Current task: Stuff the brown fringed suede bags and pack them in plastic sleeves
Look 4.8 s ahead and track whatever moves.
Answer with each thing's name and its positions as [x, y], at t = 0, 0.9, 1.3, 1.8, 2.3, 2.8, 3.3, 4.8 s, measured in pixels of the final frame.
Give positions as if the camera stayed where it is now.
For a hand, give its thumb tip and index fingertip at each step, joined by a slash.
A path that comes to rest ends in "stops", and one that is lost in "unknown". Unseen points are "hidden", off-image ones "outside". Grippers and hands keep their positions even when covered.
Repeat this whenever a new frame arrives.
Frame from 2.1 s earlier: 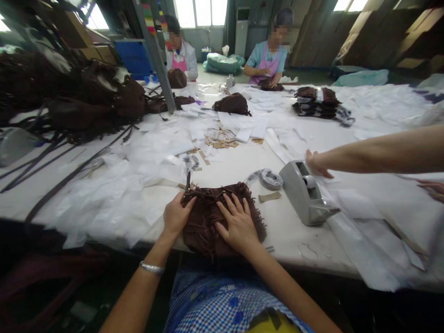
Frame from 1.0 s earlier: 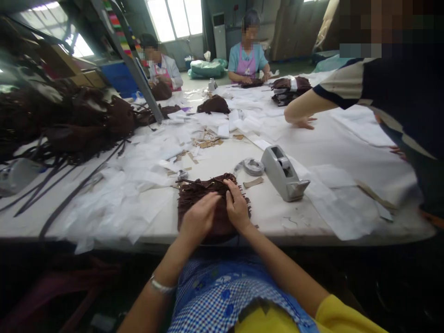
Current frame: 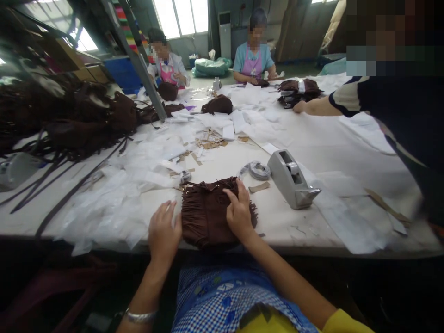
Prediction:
brown fringed suede drawstring bag: [214, 213] [217, 211] [220, 217] [214, 213] [216, 198] [215, 200] [215, 195] [220, 191]
left hand: [182, 211]/[178, 200] [223, 220]/[222, 202] [227, 233]/[227, 211] [218, 236]/[224, 227] unknown
right hand: [232, 203]/[224, 190] [246, 206]/[244, 209] [249, 208]/[245, 207] [215, 199]/[210, 196] [235, 187]/[230, 187] [235, 187]/[234, 186] [243, 177]/[241, 182] [248, 177]/[247, 186]

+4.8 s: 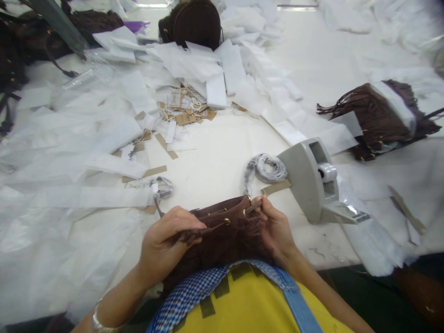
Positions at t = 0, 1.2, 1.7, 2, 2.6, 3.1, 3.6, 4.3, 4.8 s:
brown fringed suede drawstring bag: [218, 237] [209, 249] [213, 252] [210, 250] [208, 246] [213, 250] [213, 250] [215, 252] [205, 241]
left hand: [197, 233]/[202, 228] [230, 210]/[231, 217] [249, 220]/[239, 221] [223, 213]/[224, 217] [220, 204]/[220, 205] [204, 219]/[204, 224] [214, 213]/[211, 216] [217, 214]/[200, 218] [196, 208]/[200, 212]
right hand: [260, 196]/[256, 208] [248, 252]/[252, 242] [251, 247]/[253, 242] [253, 258]/[256, 251] [257, 247]/[254, 246] [271, 249]/[268, 259] [269, 249]/[269, 264] [271, 242]/[274, 261] [236, 242]/[233, 222]

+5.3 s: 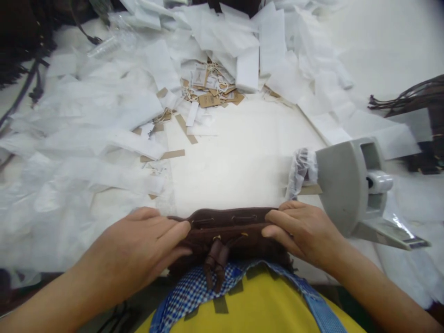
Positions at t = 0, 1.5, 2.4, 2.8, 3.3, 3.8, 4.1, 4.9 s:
brown fringed suede drawstring bag: [225, 242] [224, 235] [228, 241] [228, 242] [230, 279] [228, 266] [228, 259] [228, 260]
left hand: [188, 246]/[187, 239] [190, 222]/[206, 237] unknown
right hand: [262, 230]/[273, 227] [185, 318]/[219, 281] [256, 218]/[265, 211] [256, 201]/[259, 199] [250, 291]/[239, 268] [234, 227]/[227, 215] [233, 228]/[226, 220] [233, 225]/[227, 221]

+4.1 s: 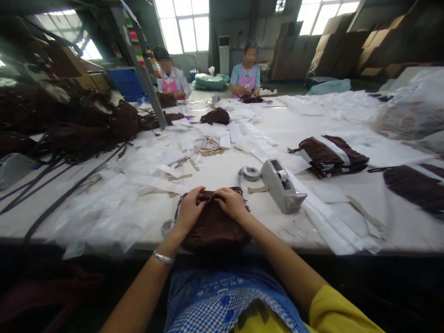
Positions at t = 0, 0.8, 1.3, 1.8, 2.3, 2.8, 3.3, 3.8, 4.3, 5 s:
brown fringed suede drawstring bag: [214, 220] [214, 221] [213, 222] [214, 218] [212, 202] [216, 201] [217, 205] [218, 212] [217, 218] [214, 224]
left hand: [207, 200]/[206, 189] [206, 203]/[204, 189] [192, 203]/[195, 197] [189, 200]/[197, 203] [194, 209]/[195, 206] [202, 204]/[201, 209] [219, 200]/[223, 206] [197, 191]/[204, 185] [205, 203]/[210, 193] [206, 215]/[209, 201]
right hand: [216, 201]/[212, 196] [215, 192]/[212, 192] [227, 203]/[214, 206] [195, 208]/[197, 206] [199, 206]/[201, 206] [203, 213]/[203, 214] [201, 212]/[201, 224] [225, 189]/[222, 188] [226, 207]/[221, 206] [218, 208]/[216, 202]

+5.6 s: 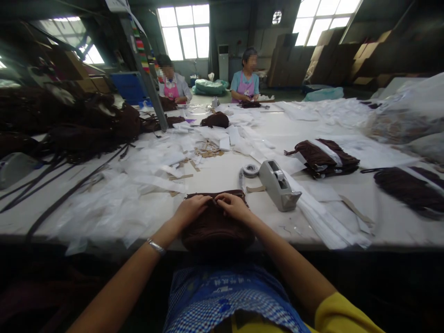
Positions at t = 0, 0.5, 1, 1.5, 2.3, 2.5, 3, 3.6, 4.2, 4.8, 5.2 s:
brown fringed suede drawstring bag: [217, 222] [215, 218] [218, 215] [218, 208] [218, 218] [218, 218] [217, 218] [218, 219] [218, 218] [216, 221] [216, 222]
small white wrapping sheet: hidden hidden hidden [266, 150] [228, 222] [221, 224] [217, 212] [218, 216] [212, 214] [214, 215] [215, 207]
left hand: [204, 206]/[210, 201] [217, 199]/[218, 212] [222, 203]/[221, 208] [220, 203]/[220, 207] [214, 198]/[215, 201] [217, 204]/[221, 205] [222, 210]/[224, 215] [219, 204]/[216, 206] [215, 207]/[214, 206] [214, 210]/[215, 207] [217, 215]/[220, 208]
right hand: [218, 202]/[215, 200] [216, 204]/[215, 202] [250, 156]/[249, 156] [270, 141]/[271, 141] [229, 210]/[226, 207] [222, 206]/[221, 204] [219, 203]/[220, 205] [220, 202]/[221, 202] [216, 207]/[217, 211] stops

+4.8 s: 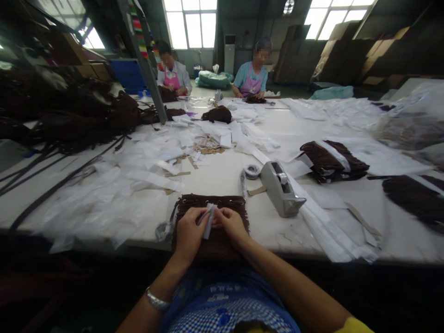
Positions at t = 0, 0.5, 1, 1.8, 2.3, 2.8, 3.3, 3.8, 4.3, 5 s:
left hand: [210, 214]/[211, 211] [212, 220]/[217, 212] [216, 217]/[212, 213] [213, 221]/[208, 215] [213, 221]/[208, 215] [212, 222]/[208, 214] [208, 219]/[208, 214] [211, 220]/[207, 215] stops
right hand: [212, 211]/[213, 216] [214, 210]/[213, 215] [213, 212]/[209, 215] [306, 186]/[300, 191] [299, 207]/[301, 212] [207, 214]/[212, 222] [209, 215]/[214, 222] [212, 219]/[211, 224] [296, 186]/[293, 196] [291, 210]/[295, 215]

